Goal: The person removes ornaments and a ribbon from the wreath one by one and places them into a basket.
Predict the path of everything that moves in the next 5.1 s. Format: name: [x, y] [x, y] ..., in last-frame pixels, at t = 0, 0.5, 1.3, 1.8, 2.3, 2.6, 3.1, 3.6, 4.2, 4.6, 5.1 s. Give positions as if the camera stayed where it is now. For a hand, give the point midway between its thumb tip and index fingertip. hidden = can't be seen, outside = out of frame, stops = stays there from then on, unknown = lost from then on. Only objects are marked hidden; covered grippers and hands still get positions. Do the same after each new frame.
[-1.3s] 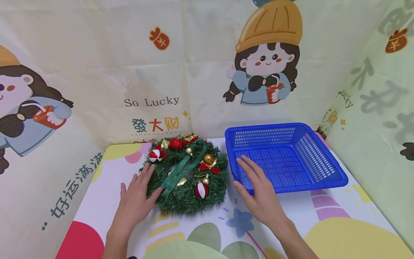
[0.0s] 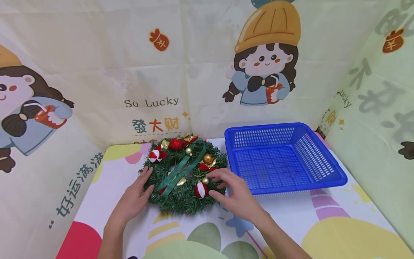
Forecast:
red and white striped ball ornament: [201, 190] [201, 190] [201, 190] [201, 190] [201, 191] [202, 191] [201, 190] [202, 188] [205, 185] [208, 182] [216, 176]
right hand: [207, 187] [206, 190] [201, 189] [200, 189] [199, 191] [198, 194] [199, 193] [200, 190] [204, 188] [208, 185] [215, 180]

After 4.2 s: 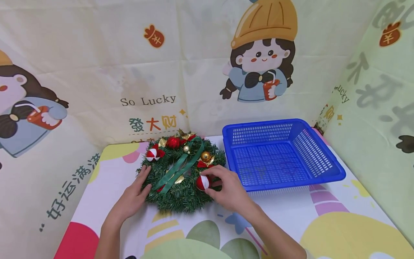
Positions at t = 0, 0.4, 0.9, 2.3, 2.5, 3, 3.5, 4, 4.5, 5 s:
red and white striped ball ornament: [203, 183] [206, 180] [213, 174] [235, 162] [238, 161] [244, 165] [245, 172] [244, 175] stops
right hand: [202, 185] [206, 182] [213, 177] [237, 165] [239, 164] [246, 167] [245, 174] [244, 178] stops

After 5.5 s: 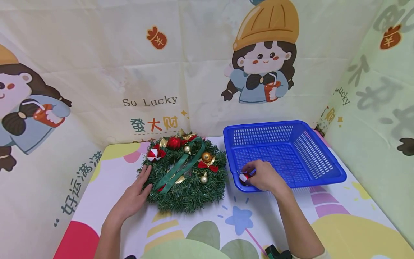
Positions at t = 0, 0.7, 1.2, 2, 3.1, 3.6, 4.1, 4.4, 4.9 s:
right hand: [245, 180] [245, 176] [243, 167] [233, 159] [202, 182] stops

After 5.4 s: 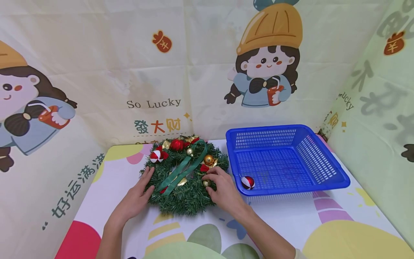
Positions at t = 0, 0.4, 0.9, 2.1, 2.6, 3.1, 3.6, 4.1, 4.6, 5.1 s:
small pale gold ball ornament: [206, 183] [205, 183] [206, 182] [212, 175] [221, 169] [231, 166] [241, 168] [247, 175] [248, 179] [247, 182]
right hand: [203, 186] [202, 186] [203, 185] [211, 178] [220, 172] [229, 168] [240, 170] [245, 177] [247, 182] [246, 186]

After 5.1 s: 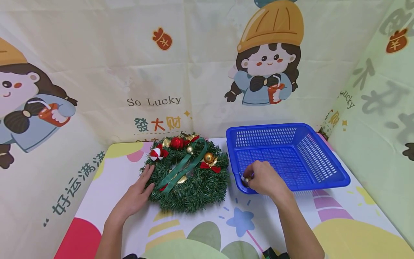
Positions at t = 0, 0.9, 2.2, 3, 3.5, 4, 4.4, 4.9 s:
right hand: [246, 184] [244, 184] [242, 165] [232, 159] [222, 157] [210, 157] [207, 157] [206, 157]

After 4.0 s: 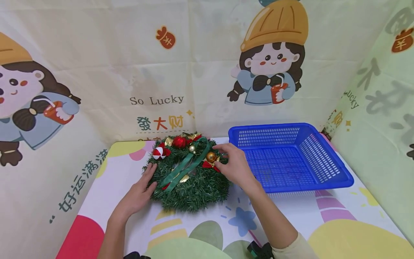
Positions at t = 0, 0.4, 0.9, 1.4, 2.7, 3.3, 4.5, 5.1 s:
shiny deep gold ball ornament: [212, 157] [211, 156] [211, 157] [211, 156] [211, 154] [215, 152] [242, 154] [249, 156]
right hand: [213, 156] [209, 156] [208, 157] [207, 157] [210, 155] [213, 154] [243, 155] [249, 156]

